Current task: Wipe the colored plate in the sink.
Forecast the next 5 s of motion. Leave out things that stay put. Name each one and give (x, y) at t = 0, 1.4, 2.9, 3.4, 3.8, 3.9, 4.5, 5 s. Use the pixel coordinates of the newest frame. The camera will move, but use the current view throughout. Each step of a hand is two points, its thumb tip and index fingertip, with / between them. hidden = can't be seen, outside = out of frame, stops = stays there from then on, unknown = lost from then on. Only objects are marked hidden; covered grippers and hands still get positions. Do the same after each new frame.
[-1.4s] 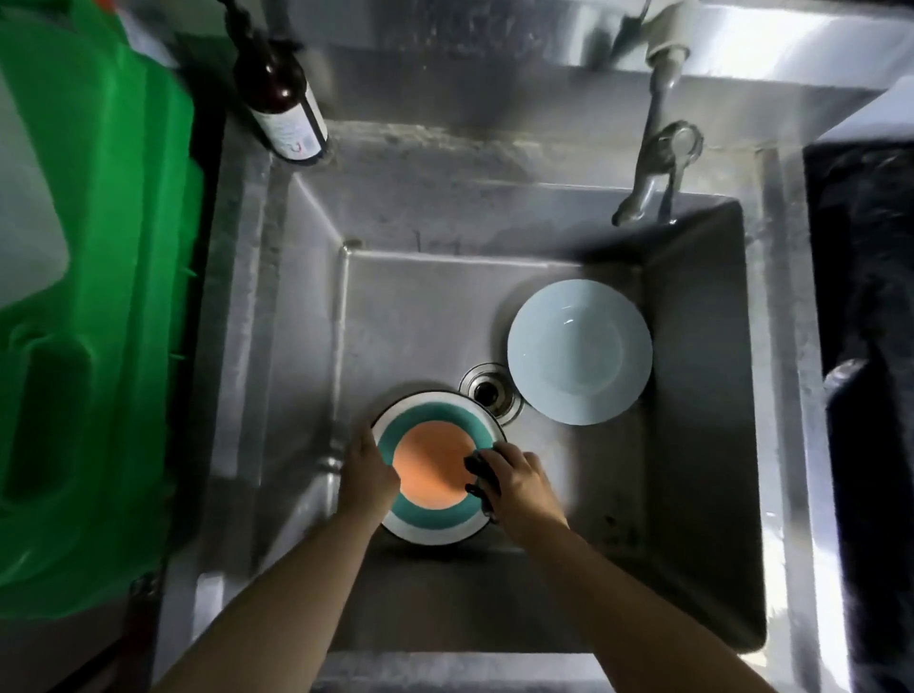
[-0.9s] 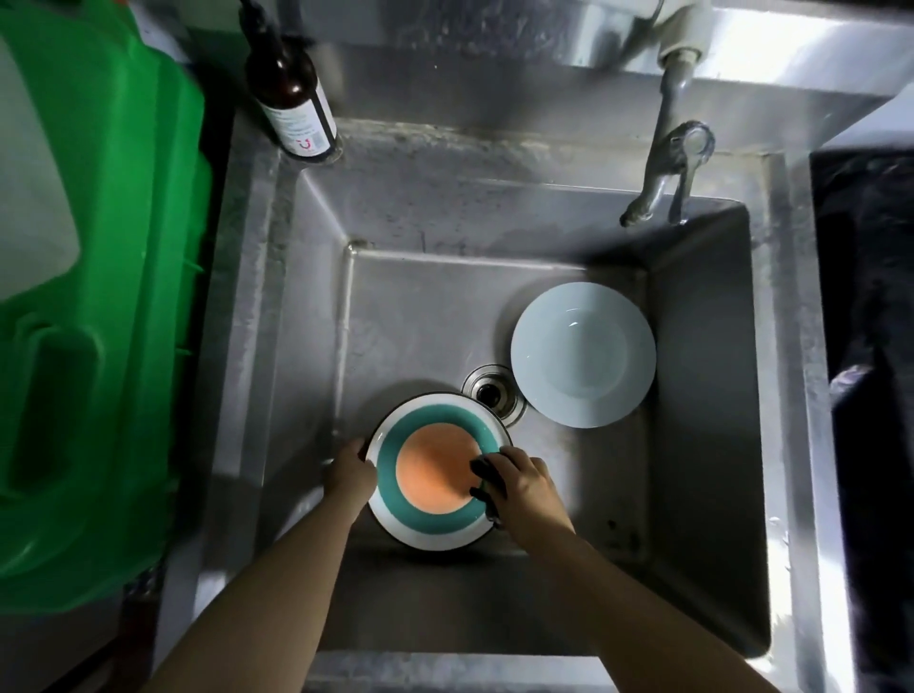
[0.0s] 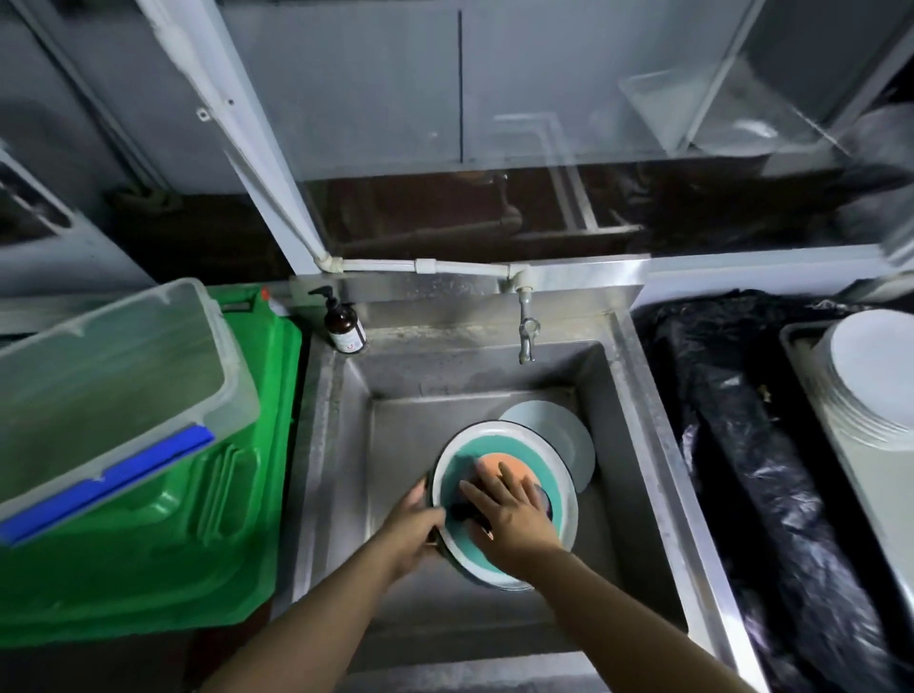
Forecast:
teal and orange plate: (504, 503) (463, 481) (479, 524) (498, 534) (490, 524) (489, 528) (481, 498) (479, 511)
dark gray and yellow cloth: (481, 507) (473, 457) (439, 489) (476, 466) (455, 490) (465, 474) (449, 499) (503, 472)
left hand: (446, 526)/(457, 481) (428, 482)/(440, 432) (412, 534)/(427, 476) (425, 559)/(440, 489) (421, 553)/(436, 481) (420, 548)/(434, 479) (421, 532)/(428, 460) (418, 545)/(420, 474)
right hand: (468, 518)/(460, 482) (479, 462)/(471, 439) (434, 508)/(439, 467) (465, 501)/(460, 478) (439, 524)/(425, 498) (462, 507)/(449, 483) (450, 531)/(433, 502) (507, 501)/(493, 470)

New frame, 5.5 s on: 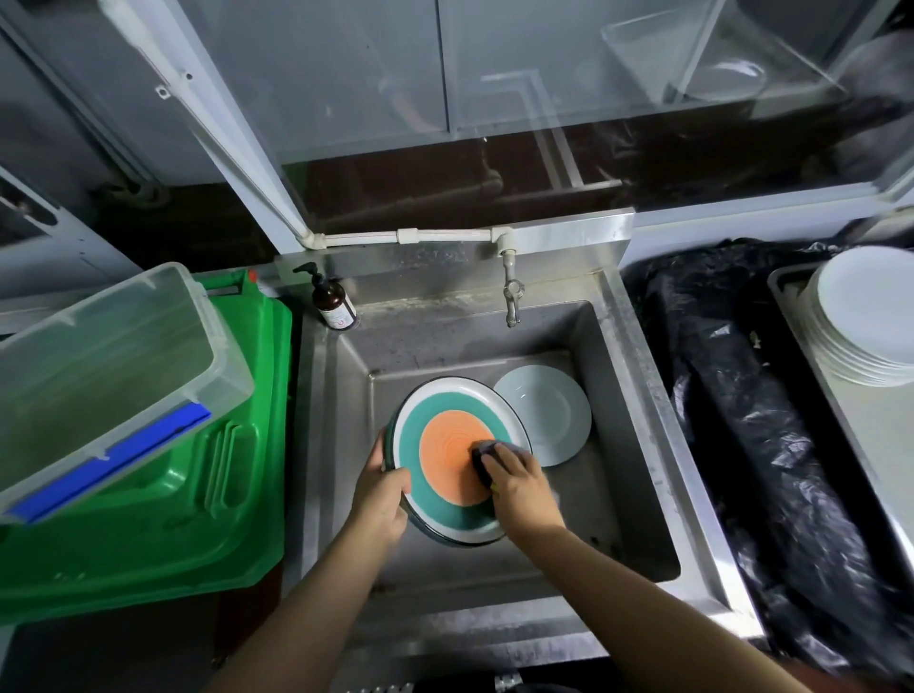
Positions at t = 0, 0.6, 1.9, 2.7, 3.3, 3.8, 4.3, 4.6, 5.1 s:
teal and orange plate: (460, 460) (451, 455) (452, 447) (464, 448) (461, 456) (459, 457) (473, 469) (487, 465) (467, 463)
dark gray and yellow cloth: (493, 460) (452, 530) (548, 480) (530, 492) (530, 498) (534, 491) (457, 464) (439, 459) (470, 451)
left hand: (408, 495)/(404, 426) (407, 491)/(398, 430) (402, 472)/(400, 433) (444, 478)/(432, 451) (429, 476)/(423, 452) (431, 486)/(401, 456) (426, 501)/(418, 441) (438, 499)/(428, 439) (424, 500)/(411, 442)
right hand: (502, 494)/(485, 465) (468, 541)/(445, 514) (489, 499)/(479, 494) (477, 523)/(462, 489) (472, 532)/(463, 500) (492, 539)/(472, 509) (441, 460)/(452, 430) (436, 504)/(437, 452) (472, 487)/(463, 446)

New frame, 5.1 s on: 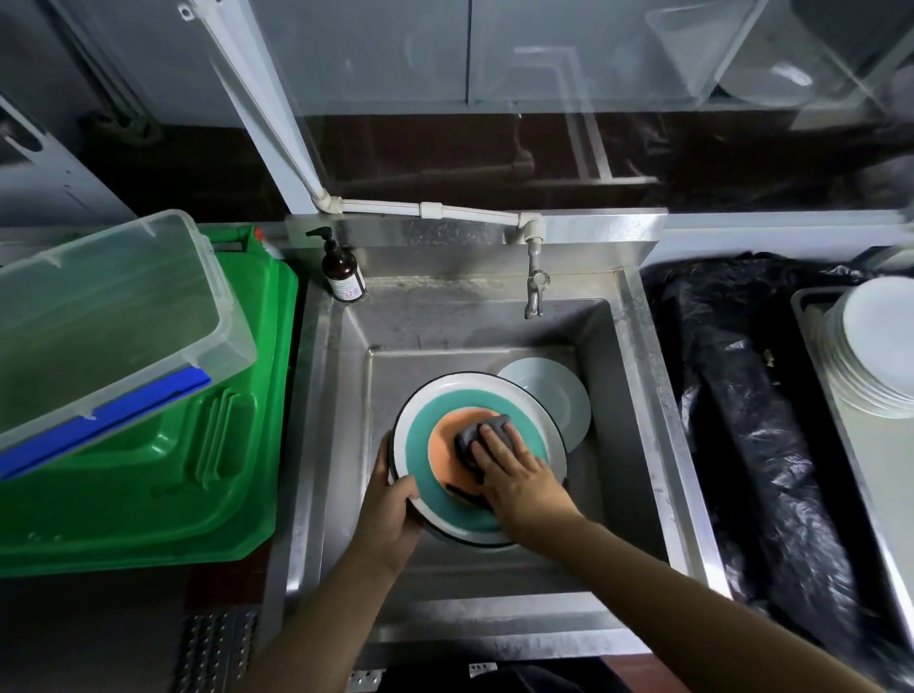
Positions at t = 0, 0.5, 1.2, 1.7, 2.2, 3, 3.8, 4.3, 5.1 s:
teal and orange plate: (478, 457) (469, 459) (484, 467) (491, 466) (491, 498) (507, 471) (495, 489) (452, 424) (482, 462)
dark gray and yellow cloth: (481, 444) (501, 437) (480, 466) (488, 446) (495, 400) (468, 425) (491, 403) (462, 458) (458, 439)
left hand: (431, 491)/(422, 430) (424, 496)/(410, 437) (430, 459)/(437, 437) (479, 498)/(474, 486) (484, 487)/(487, 476) (435, 447)/(464, 442) (444, 476)/(451, 457) (418, 413)/(425, 418) (433, 459)/(449, 448)
right hand: (481, 482)/(474, 438) (501, 471)/(494, 423) (527, 497)/(493, 468) (522, 477)/(484, 445) (519, 419)/(493, 391) (462, 456)/(452, 423) (492, 411)/(484, 391) (458, 489)/(447, 464) (449, 463)/(440, 438)

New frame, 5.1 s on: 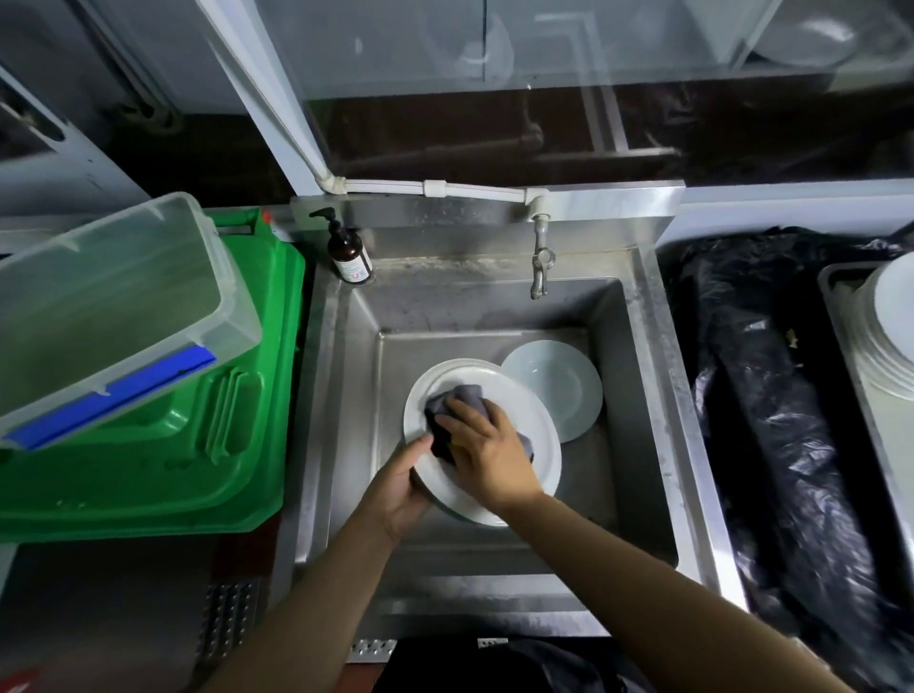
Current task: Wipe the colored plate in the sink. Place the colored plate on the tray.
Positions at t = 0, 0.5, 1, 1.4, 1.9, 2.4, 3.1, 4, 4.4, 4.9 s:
teal and orange plate: (481, 442) (465, 426) (444, 429) (452, 420) (439, 438) (429, 441) (467, 428) (734, 436) outside outside
dark gray and yellow cloth: (457, 419) (446, 429) (500, 407) (465, 454) (497, 436) (523, 442) (541, 484) (808, 432) outside outside
left hand: (431, 438)/(450, 428) (415, 429)/(441, 419) (396, 436)/(404, 418) (409, 421)/(424, 416) (396, 435)/(403, 423) (440, 477)/(463, 444) (459, 505)/(465, 443) (665, 460)/(668, 402) (886, 524)/(849, 448) outside
right hand: (447, 442)/(439, 418) (449, 449)/(436, 432) (504, 427)/(495, 402) (465, 489)/(453, 454) (516, 490)/(483, 436) (514, 393)/(517, 406) (541, 447)/(544, 451) (813, 453)/(811, 418) outside outside

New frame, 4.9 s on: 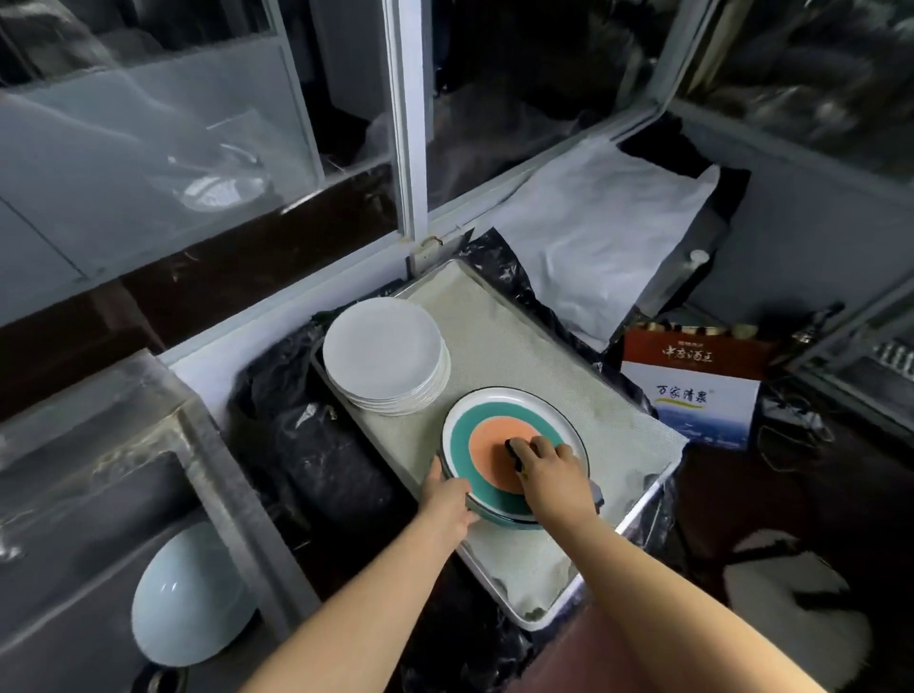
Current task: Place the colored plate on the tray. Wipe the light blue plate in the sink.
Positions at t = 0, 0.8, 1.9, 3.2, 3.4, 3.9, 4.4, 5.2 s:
teal and orange plate: (514, 456) (517, 449) (465, 464) stops
light blue plate: (194, 593) (194, 593) (194, 593) (135, 659) outside outside outside outside
dark gray and yellow cloth: (520, 456) (517, 466) (161, 648) (164, 668) outside outside outside outside
left hand: (470, 499)/(458, 446) (450, 476)/(453, 470) (73, 688)/(94, 674) outside/(109, 681) outside outside outside outside
right hand: (532, 491)/(521, 463) (529, 504)/(517, 468) (174, 671)/(157, 631) (153, 643)/(165, 620) (117, 668)/(132, 643) outside outside outside

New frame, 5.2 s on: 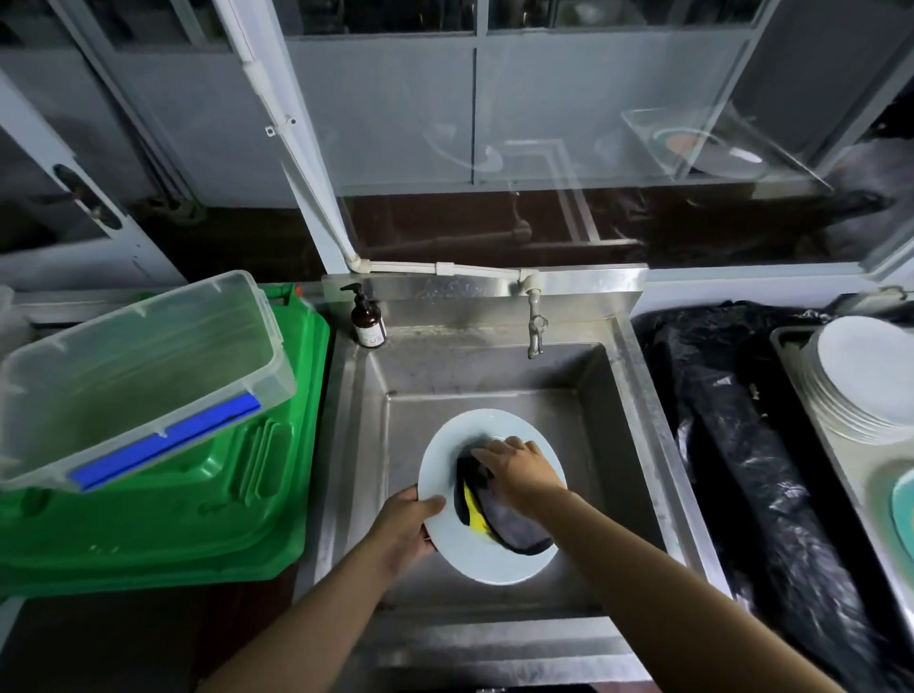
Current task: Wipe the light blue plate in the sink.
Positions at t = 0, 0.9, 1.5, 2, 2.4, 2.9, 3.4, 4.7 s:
light blue plate: (493, 496) (509, 509) (527, 472) (525, 467) (507, 464) (489, 443) (497, 439) (486, 447)
dark gray and yellow cloth: (496, 500) (514, 500) (516, 429) (541, 475) (535, 485) (531, 460) (533, 453) (520, 463)
left hand: (447, 501)/(451, 489) (467, 524)/(471, 508) (489, 492)/(491, 481) (477, 489)/(483, 473) (462, 486)/(465, 474) (472, 456)/(481, 450) (458, 453)/(472, 449) (466, 460)/(487, 461)
right hand: (485, 476)/(472, 449) (509, 505)/(515, 508) (534, 439)/(522, 432) (491, 503)/(498, 447) (529, 556)/(506, 490) (508, 489)/(490, 465) (518, 484)/(497, 461) (496, 495)/(480, 475)

